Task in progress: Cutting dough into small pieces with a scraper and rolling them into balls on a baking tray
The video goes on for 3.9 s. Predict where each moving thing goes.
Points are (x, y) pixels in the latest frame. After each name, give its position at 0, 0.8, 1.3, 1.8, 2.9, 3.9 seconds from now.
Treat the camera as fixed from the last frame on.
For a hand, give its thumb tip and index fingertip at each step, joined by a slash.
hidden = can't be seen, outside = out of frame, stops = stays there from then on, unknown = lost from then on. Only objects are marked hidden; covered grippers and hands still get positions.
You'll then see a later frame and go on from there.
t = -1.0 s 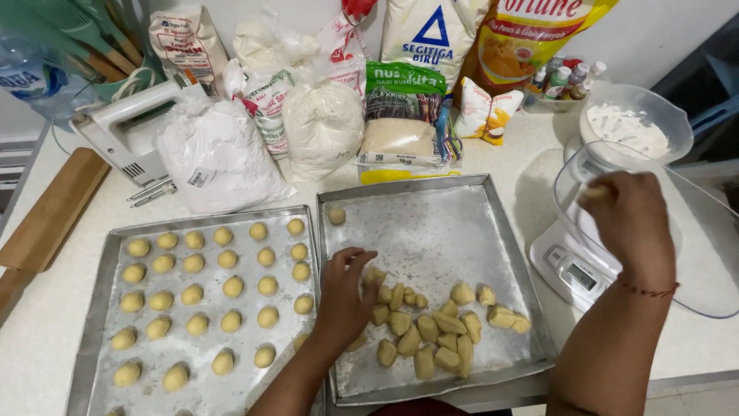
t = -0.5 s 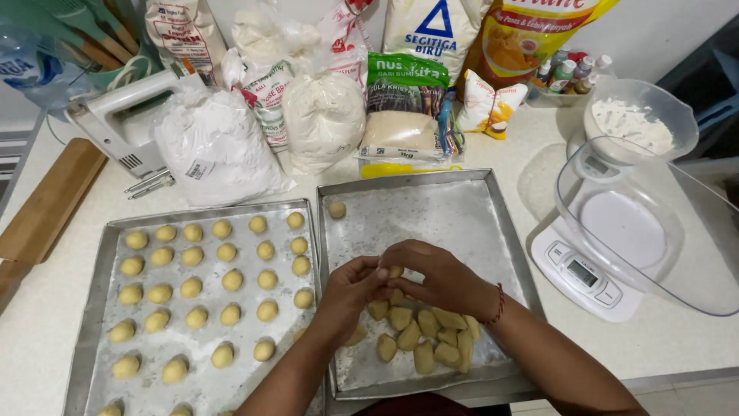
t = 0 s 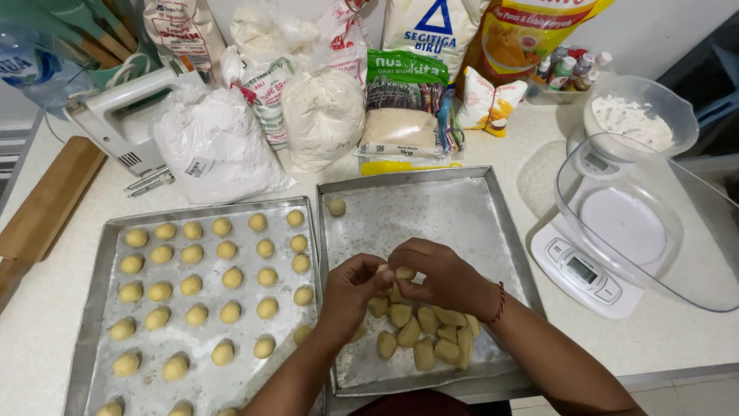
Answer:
pale yellow dough lump: (404, 273) (547, 216) (614, 220) (614, 220) (614, 220) hidden
small scrap of dough: (382, 270) (364, 253) (365, 258) (366, 263) (371, 264) (379, 270)
left hand: (393, 273)/(389, 273) (368, 254)/(370, 252) (365, 293)/(380, 269) (368, 266)/(368, 241) (380, 260)/(382, 267) (378, 276)/(381, 257)
right hand: (395, 277)/(389, 271) (535, 233)/(538, 216) (612, 201)/(636, 197) (378, 277)/(364, 257) (382, 268)/(379, 256) (564, 194)/(563, 185)

